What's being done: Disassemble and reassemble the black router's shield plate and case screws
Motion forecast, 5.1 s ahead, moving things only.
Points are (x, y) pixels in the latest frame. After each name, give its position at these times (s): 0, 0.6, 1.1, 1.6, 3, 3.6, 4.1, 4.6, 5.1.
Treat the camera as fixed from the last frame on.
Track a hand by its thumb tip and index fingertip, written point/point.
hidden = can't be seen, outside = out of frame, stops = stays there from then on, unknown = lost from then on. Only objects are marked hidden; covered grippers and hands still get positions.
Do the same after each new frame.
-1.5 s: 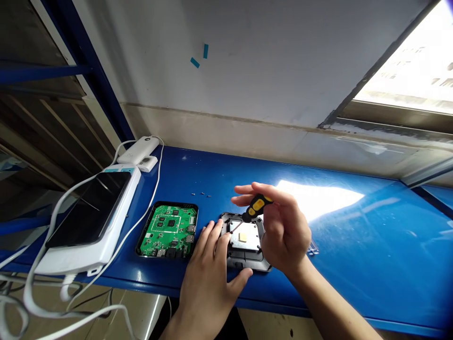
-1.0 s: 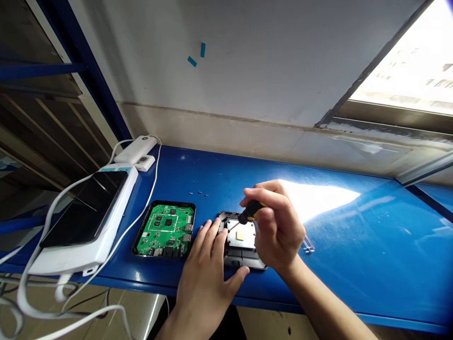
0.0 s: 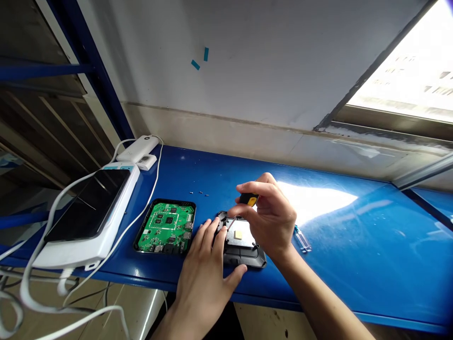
black and yellow screwdriver: (244, 206) (247, 207) (240, 203) (242, 205) (238, 208) stops
right hand: (227, 202)/(235, 189) (230, 206)/(240, 192) (234, 199)/(234, 184) (252, 202)/(248, 175) (227, 211)/(233, 192) (230, 210)/(236, 189) (236, 209)/(230, 189) (243, 207)/(228, 181) (242, 201)/(234, 183)

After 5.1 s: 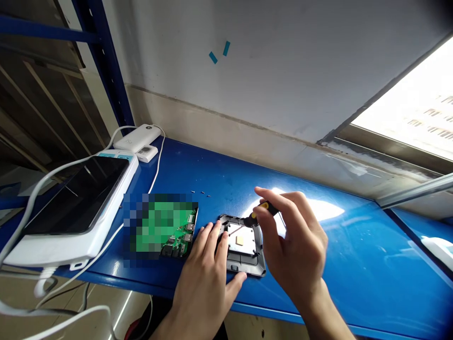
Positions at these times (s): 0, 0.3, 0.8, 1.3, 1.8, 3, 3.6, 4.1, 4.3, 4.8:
black and yellow screwdriver: (253, 217) (254, 222) (256, 223) (256, 219) (261, 221) (255, 222) (254, 218) (258, 214) (263, 213) (260, 206)
right hand: (259, 210)/(255, 191) (255, 225)/(277, 191) (267, 222)/(265, 202) (266, 216)/(264, 193) (260, 218)/(269, 203) (261, 217)/(261, 202) (262, 218)/(258, 195) (265, 216)/(267, 186) (267, 220)/(270, 193) (262, 213)/(265, 188)

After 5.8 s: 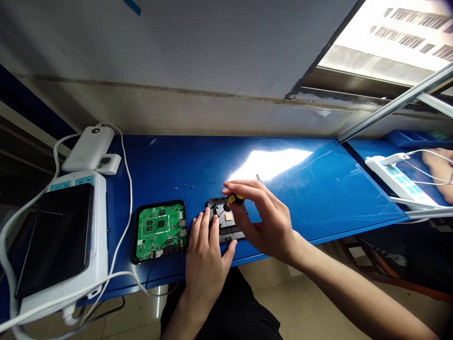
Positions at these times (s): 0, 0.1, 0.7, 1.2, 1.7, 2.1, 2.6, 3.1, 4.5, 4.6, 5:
right hand: (233, 204)/(227, 191) (233, 206)/(228, 193) (226, 204)/(230, 196) (238, 211)/(230, 191) (232, 209)/(231, 198) (240, 209)/(229, 196) (229, 209)/(233, 199) (241, 209)/(224, 186) (236, 211)/(224, 191) (234, 215)/(223, 193) (229, 208)/(221, 188)

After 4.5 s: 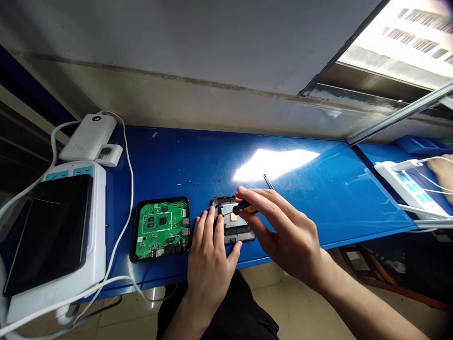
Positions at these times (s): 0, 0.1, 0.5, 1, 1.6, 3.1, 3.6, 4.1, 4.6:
black and yellow screwdriver: (240, 208) (240, 209) (239, 205) (239, 214) (239, 207) (269, 201) (278, 203) stops
green circuit board: (163, 229) (163, 229) (163, 229) (163, 229) (163, 229) (178, 229) (191, 226) (213, 224) (206, 224)
black router case tray: (161, 230) (161, 230) (161, 230) (161, 230) (161, 230) (176, 232) (188, 228) (210, 225) (204, 224)
left hand: (233, 237)/(222, 216) (231, 237)/(221, 216) (231, 237)/(221, 217) (231, 237)/(223, 215) (232, 237)/(224, 216) (188, 242)/(146, 229) (201, 239)/(157, 224) (217, 247)/(188, 224) (192, 252)/(177, 210)
right hand: (247, 213)/(238, 190) (245, 217)/(236, 193) (240, 209)/(233, 188) (247, 223)/(234, 196) (246, 211)/(237, 192) (262, 190)/(264, 184) (270, 217)/(271, 202) (233, 246)/(232, 215) (224, 245)/(220, 212)

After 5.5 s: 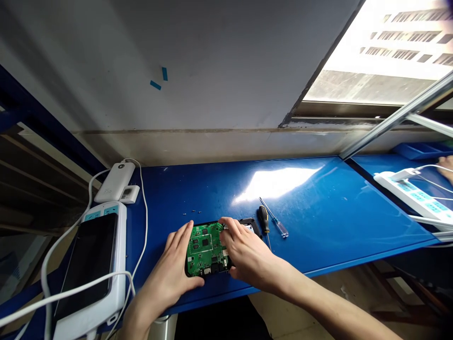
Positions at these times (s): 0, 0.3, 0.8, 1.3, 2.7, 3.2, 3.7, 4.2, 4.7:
green circuit board: (207, 249) (208, 250) (209, 252) (207, 241) (225, 257) (225, 260) (230, 264) (227, 299) (227, 292)
black router case tray: (207, 250) (207, 251) (208, 254) (208, 259) (220, 269) stops
left hand: (197, 273)/(193, 222) (195, 272)/(196, 224) (195, 272)/(195, 225) (196, 274)/(182, 218) (196, 266)/(201, 220) (200, 269)/(207, 224) (212, 265)/(207, 220) (241, 321)/(181, 218) (236, 309)/(180, 219)
right hand: (232, 264)/(221, 240) (232, 264)/(220, 240) (231, 251)/(218, 239) (230, 245)/(221, 228) (234, 279)/(225, 220) (235, 273)/(222, 221) (233, 311)/(239, 221) (235, 319)/(233, 221) (231, 308)/(230, 219)

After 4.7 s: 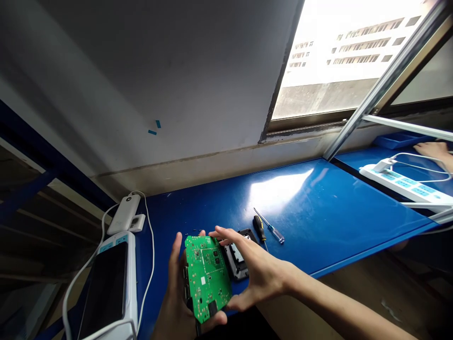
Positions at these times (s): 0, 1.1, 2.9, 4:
green circuit board: (207, 277) (212, 263) (206, 272) (208, 259)
left hand: (229, 306)/(178, 235) (203, 282)/(187, 235) (232, 302)/(182, 231) (201, 289)/(184, 246)
right hand: (230, 313)/(218, 229) (234, 289)/(215, 228) (233, 301)/(220, 233) (232, 264)/(211, 236)

